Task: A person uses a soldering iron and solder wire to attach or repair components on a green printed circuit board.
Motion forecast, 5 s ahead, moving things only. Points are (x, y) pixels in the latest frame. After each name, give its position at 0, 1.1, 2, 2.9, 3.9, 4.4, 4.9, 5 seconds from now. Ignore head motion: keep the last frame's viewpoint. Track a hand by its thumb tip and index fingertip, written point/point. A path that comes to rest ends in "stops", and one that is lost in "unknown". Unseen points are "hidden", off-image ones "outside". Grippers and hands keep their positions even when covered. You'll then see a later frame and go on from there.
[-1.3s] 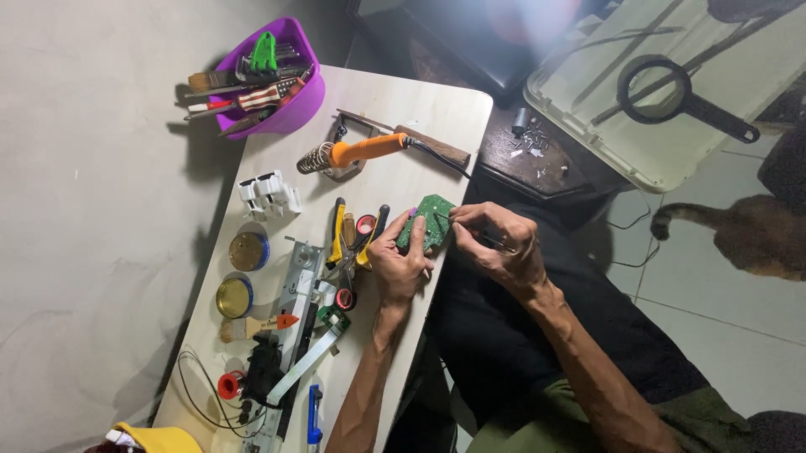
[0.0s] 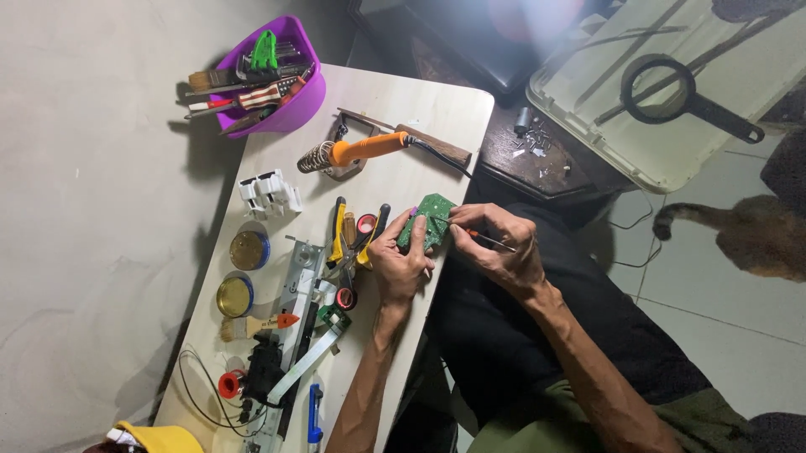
green printed circuit board: (429, 223) (429, 222) (416, 219) (389, 240) (419, 236) (419, 227) (411, 236) (399, 254)
thin metal tweezers: (475, 234) (474, 233) (521, 202) (424, 213) (374, 221) stops
left hand: (422, 216)/(418, 205) (423, 216)/(418, 205) (402, 219)/(397, 210) (377, 242)/(371, 227) (405, 242)/(410, 220) (407, 234)/(420, 195) (406, 245)/(398, 198) (380, 255)/(369, 205)
right hand: (450, 226)/(452, 223) (447, 226)/(451, 222) (512, 197)/(515, 191) (435, 223)/(428, 217) (505, 251)/(508, 208) unknown

